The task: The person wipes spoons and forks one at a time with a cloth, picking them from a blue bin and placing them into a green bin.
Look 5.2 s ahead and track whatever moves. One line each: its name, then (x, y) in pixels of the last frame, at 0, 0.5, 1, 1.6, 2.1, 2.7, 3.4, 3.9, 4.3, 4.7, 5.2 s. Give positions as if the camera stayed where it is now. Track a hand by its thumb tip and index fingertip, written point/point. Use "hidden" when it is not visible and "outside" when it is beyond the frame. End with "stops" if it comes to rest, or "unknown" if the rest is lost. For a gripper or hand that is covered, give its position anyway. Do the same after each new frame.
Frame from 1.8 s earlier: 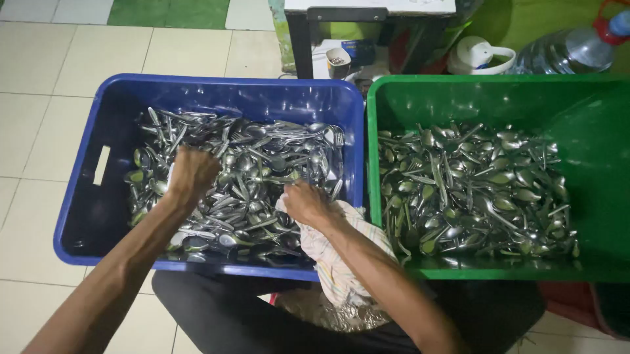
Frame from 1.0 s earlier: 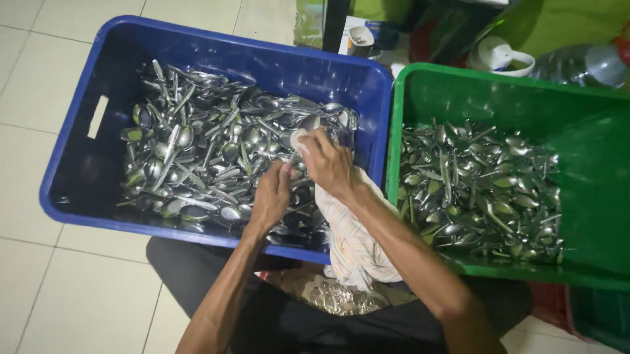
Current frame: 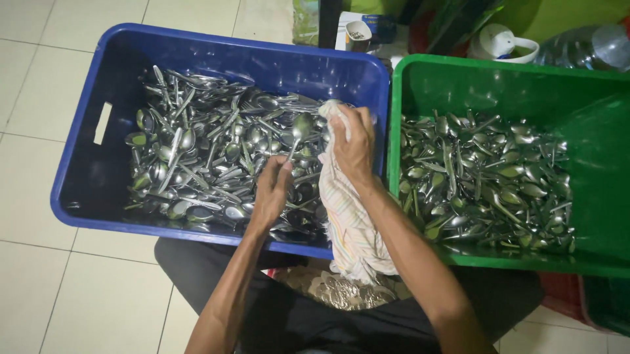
white striped cloth: (348, 211) (345, 216) (343, 211) (353, 219) (350, 215) (342, 209) (355, 227) (345, 233) (343, 233) (340, 230) (346, 226)
steel spoon: (295, 144) (299, 150) (303, 154) (298, 148) (304, 144) (304, 121) (344, 113) (290, 158) (273, 152) (264, 152) (298, 135)
left hand: (289, 165)/(296, 169) (288, 165)/(295, 181) (290, 170)/(296, 178) (274, 165)/(289, 174) (284, 164)/(298, 174) (288, 158)/(306, 158) (354, 181)/(343, 159) (274, 115)/(297, 124) (265, 117)/(288, 124) (235, 109)/(267, 109) (297, 171)/(297, 169)
right hand: (336, 119)/(337, 108) (314, 123)/(305, 116) (329, 122)/(327, 113) (313, 130)/(312, 110) (327, 117)/(325, 113) (333, 126)/(331, 119) (337, 117)/(338, 117) (291, 162)/(290, 164) (291, 164)/(290, 178) (290, 167)/(289, 178) (300, 143)/(299, 132)

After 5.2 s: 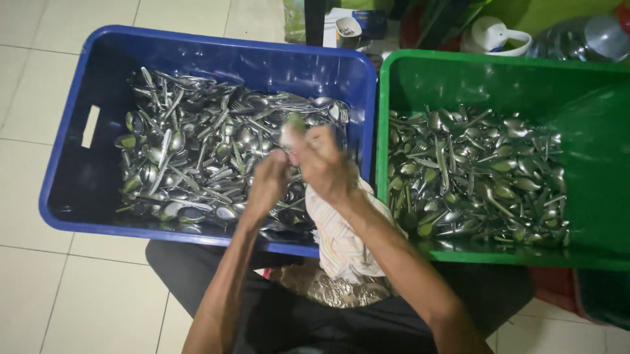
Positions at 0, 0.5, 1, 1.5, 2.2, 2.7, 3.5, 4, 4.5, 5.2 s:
steel spoon: (293, 136) (291, 163) (310, 148) (288, 161) (276, 173) (272, 159) (288, 161) (296, 160) (294, 200) (267, 169)
left hand: (293, 172)/(293, 170) (290, 172)/(294, 178) (304, 172)/(308, 177) (289, 135)/(305, 142) (240, 128)/(267, 130) (245, 122)/(268, 137) (284, 162)/(296, 182) (291, 180)/(296, 176) (290, 140)/(306, 133) (243, 129)/(255, 134)
right hand: (294, 144)/(293, 133) (295, 157)/(296, 152) (304, 151)/(309, 149) (278, 167)/(278, 176) (290, 152)/(288, 150) (280, 184)/(279, 176) (293, 154)/(290, 148) (302, 133)/(296, 129) (289, 166)/(292, 167) (270, 187)/(269, 177)

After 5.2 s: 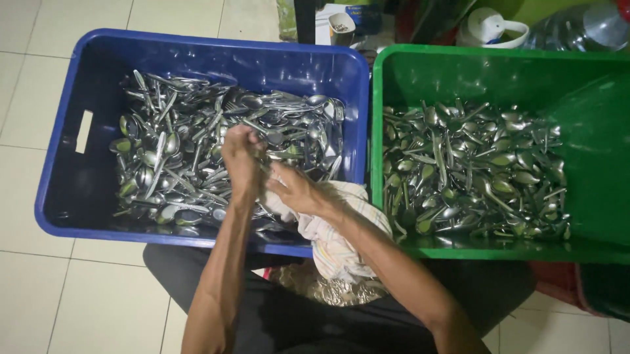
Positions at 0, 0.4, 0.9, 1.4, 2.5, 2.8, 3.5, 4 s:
white striped cloth: (340, 228) (344, 235) (340, 237) (337, 225) (340, 201) (333, 213) (335, 222) (340, 224)
steel spoon: (264, 167) (310, 114) hidden hidden hidden hidden hidden hidden
steel spoon: hidden hidden hidden (256, 126) (277, 165) (280, 151) (272, 140) (265, 140)
left hand: (238, 128)/(251, 133) (257, 80)/(264, 76) (280, 139)/(278, 137) (249, 120)/(251, 115) (253, 146)/(259, 153) (273, 143)/(276, 148) (272, 132)/(268, 134) (282, 146)/(283, 143)
right hand: (267, 186)/(266, 176) (270, 202)/(282, 207) (277, 203)/(283, 207) (286, 181)/(284, 168) (326, 122)/(325, 120) (291, 153)/(289, 143) (286, 158)/(296, 148) (291, 159)/(290, 154)

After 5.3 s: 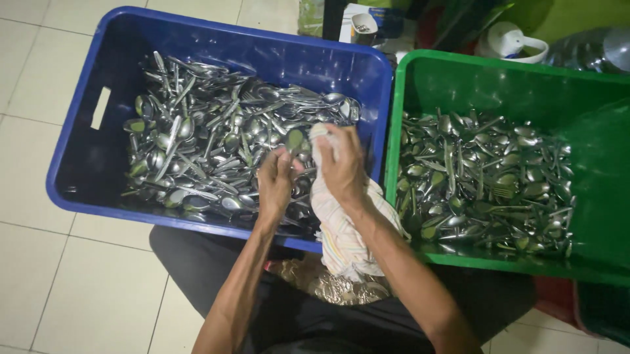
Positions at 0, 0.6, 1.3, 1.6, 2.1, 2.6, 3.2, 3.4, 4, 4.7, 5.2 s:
white striped cloth: (349, 221) (344, 219) (344, 224) (344, 216) (342, 228) (335, 216) (339, 231) (343, 228) (333, 220) (346, 227) (346, 235)
steel spoon: (293, 149) (302, 157) (295, 156) (280, 157) (290, 147) (288, 146) (285, 147) (265, 144) (258, 157) (240, 143) (372, 171)
left hand: (286, 155)/(295, 153) (301, 173)/(304, 175) (291, 133)/(307, 126) (262, 126)/(289, 122) (275, 128)/(291, 120) (274, 124)/(294, 124) (263, 124)/(291, 111) (223, 120)/(239, 117) (214, 106)/(262, 104) (222, 121)/(237, 122) (301, 95)/(298, 82)
right hand: (321, 139)/(322, 132) (318, 126)/(314, 123) (293, 150)/(299, 148) (302, 147)/(305, 134) (290, 163)/(283, 164) (306, 138)/(307, 129) (294, 148)/(286, 136) (284, 169)/(275, 146) (300, 154)/(294, 146) (280, 190)/(282, 189) (288, 200)/(290, 197)

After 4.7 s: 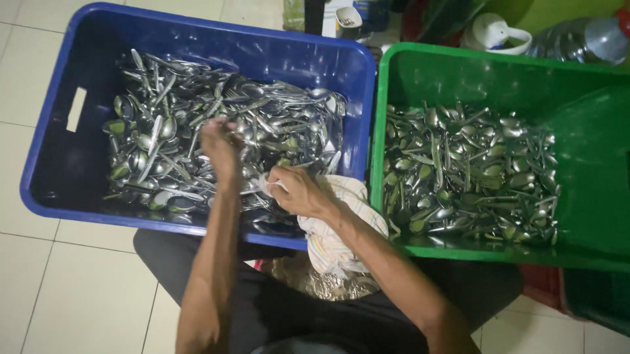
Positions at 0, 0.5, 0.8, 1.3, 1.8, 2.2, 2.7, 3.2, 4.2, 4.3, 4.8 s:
white striped cloth: (340, 224) (340, 233) (338, 235) (337, 231) (338, 232) (335, 197) (347, 214) (337, 216) stops
steel spoon: (234, 141) (365, 167) (463, 187) stops
steel spoon: hidden hidden hidden hidden (255, 109) (242, 118) (274, 125) (277, 134) (282, 111) (278, 112) (296, 137)
left hand: (214, 119)/(230, 119) (293, 92)/(290, 79) (237, 115)/(235, 118) (243, 116)/(243, 115) (242, 109)/(248, 99) (227, 105)/(225, 104) (262, 115)/(264, 121) (260, 114)/(261, 119) (299, 133)/(307, 135) (288, 129)/(305, 126) (286, 141)/(299, 153)
right hand: (274, 188)/(275, 187) (282, 198)/(284, 195) (278, 198)/(281, 191) (279, 194)/(283, 187) (281, 193)/(283, 188) (333, 128)/(335, 117) (285, 147)/(278, 141) (290, 163)/(288, 155) (308, 135)/(305, 133) (297, 140)/(295, 133) (304, 124)/(302, 117)

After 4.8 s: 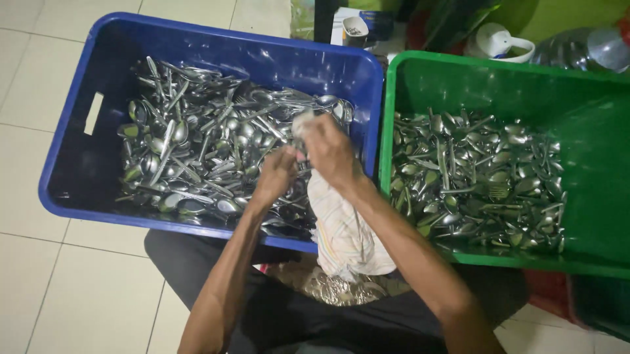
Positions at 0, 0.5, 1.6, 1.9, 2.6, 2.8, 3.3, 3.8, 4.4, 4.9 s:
white striped cloth: (345, 221) (342, 214) (347, 207) (342, 216) (344, 218) (340, 213) (335, 227) (341, 233) (330, 227) (335, 223)
steel spoon: (298, 146) (302, 145) (309, 141) (311, 149) (295, 136) (314, 140) (295, 148) (273, 147) (268, 154) (264, 127)
left hand: (289, 150)/(302, 161) (294, 156)/(304, 168) (303, 161)/(305, 164) (309, 166)/(315, 161) (291, 156)/(298, 162) (304, 158)/(311, 168) (289, 121)/(306, 117) (248, 119)/(267, 130) (241, 112)/(270, 124) (265, 137)/(280, 137)
right hand: (306, 133)/(304, 126) (314, 128)/(317, 125) (339, 118)/(334, 111) (313, 132)/(316, 133) (318, 139)/(312, 143) (331, 121)/(327, 121) (299, 149)/(297, 158) (283, 170)/(279, 153) (276, 172)/(277, 168) (307, 151)/(302, 139)

